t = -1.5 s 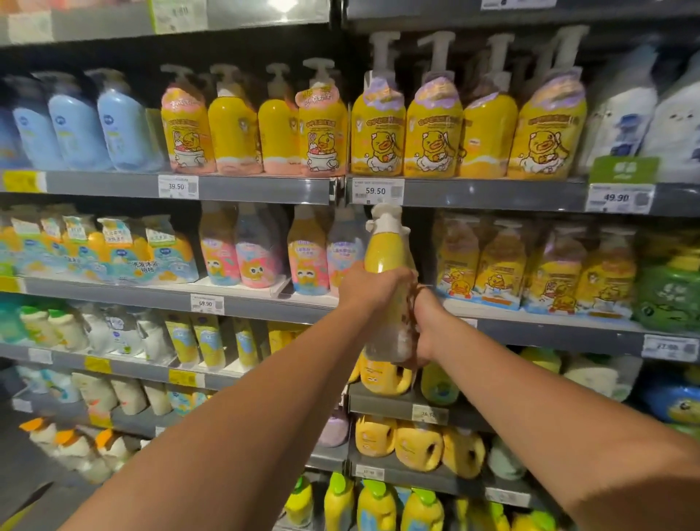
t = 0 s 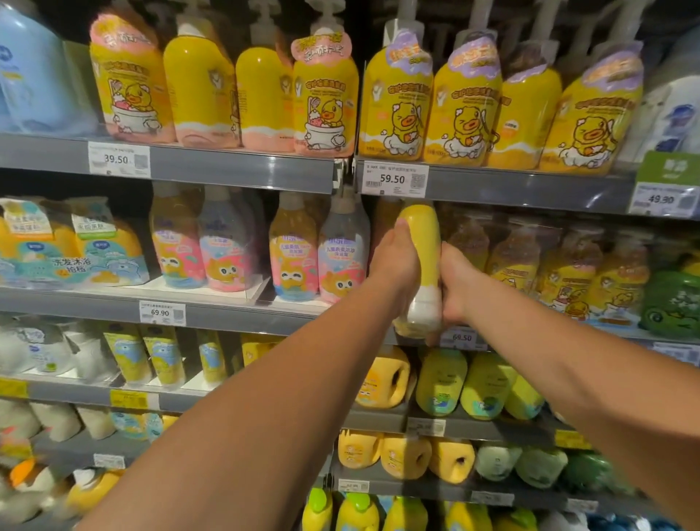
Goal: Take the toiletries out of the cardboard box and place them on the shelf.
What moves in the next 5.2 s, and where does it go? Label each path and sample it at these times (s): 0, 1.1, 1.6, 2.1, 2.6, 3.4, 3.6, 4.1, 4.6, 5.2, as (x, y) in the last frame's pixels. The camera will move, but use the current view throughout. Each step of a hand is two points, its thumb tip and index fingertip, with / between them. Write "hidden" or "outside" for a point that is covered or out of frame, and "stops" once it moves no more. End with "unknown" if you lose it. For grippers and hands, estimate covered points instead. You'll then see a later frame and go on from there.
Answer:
yellow pump bottle twin pack: (421, 268) (424, 254) (434, 252) (408, 259) (427, 253) (427, 244) (420, 238) (417, 251) (416, 244) (415, 237)
left hand: (405, 213)/(410, 235) (393, 224)/(429, 240) (405, 224)/(423, 237) (383, 242)/(387, 242) (403, 221)/(417, 233) (400, 235)/(420, 238) (398, 239)/(405, 241) (387, 232)/(403, 248) (381, 237)/(401, 247) (391, 238)/(421, 247)
right hand: (428, 237)/(398, 267) (431, 217)/(407, 242) (436, 215)/(417, 238) (419, 234)/(399, 249) (430, 217)/(411, 238) (445, 238)/(441, 236) (441, 245)/(434, 244) (439, 252)/(434, 262) (442, 247)/(428, 248) (435, 242)/(421, 244)

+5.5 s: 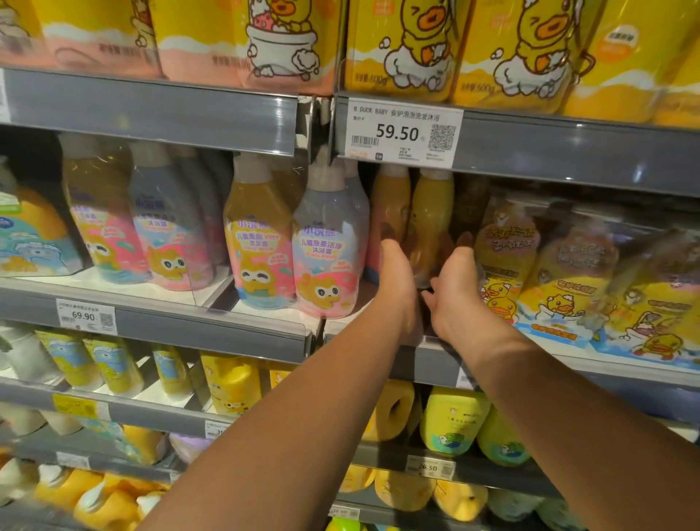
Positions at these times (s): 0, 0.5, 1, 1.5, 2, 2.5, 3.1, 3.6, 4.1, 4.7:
left hand: (393, 231)/(428, 243) (390, 335)/(374, 315) outside/(235, 496) outside outside outside outside outside outside outside
right hand: (458, 236)/(436, 242) (425, 322)/(416, 330) (335, 512)/(356, 494) outside outside outside outside outside outside outside

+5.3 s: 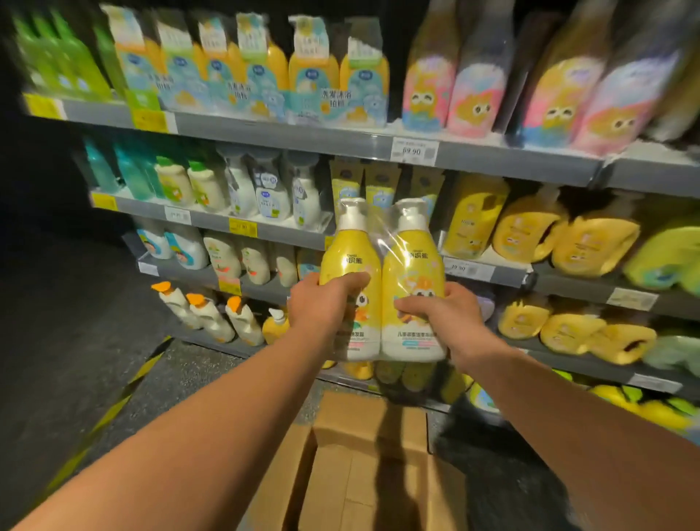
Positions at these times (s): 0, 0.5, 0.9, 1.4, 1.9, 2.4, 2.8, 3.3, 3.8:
yellow pump bottle twin pack: (382, 287) (412, 149) (445, 102) (452, 85) (457, 59) (462, 52) (461, 54) stops
left hand: (369, 276)/(354, 282) (397, 132)/(379, 148) (427, 87)/(409, 104) (439, 70)/(416, 91) (443, 44)/(424, 59) (445, 66)/(425, 48) (441, 68)/(423, 41) (439, 70)/(423, 44) (439, 75)/(424, 52)
right hand: (393, 306)/(408, 299) (421, 175)/(445, 171) (457, 127)/(472, 123) (461, 102)/(476, 105) (459, 74)/(487, 72) (466, 77)/(498, 60) (466, 79)/(497, 61) (464, 78)/(497, 57) (463, 85)/(496, 69)

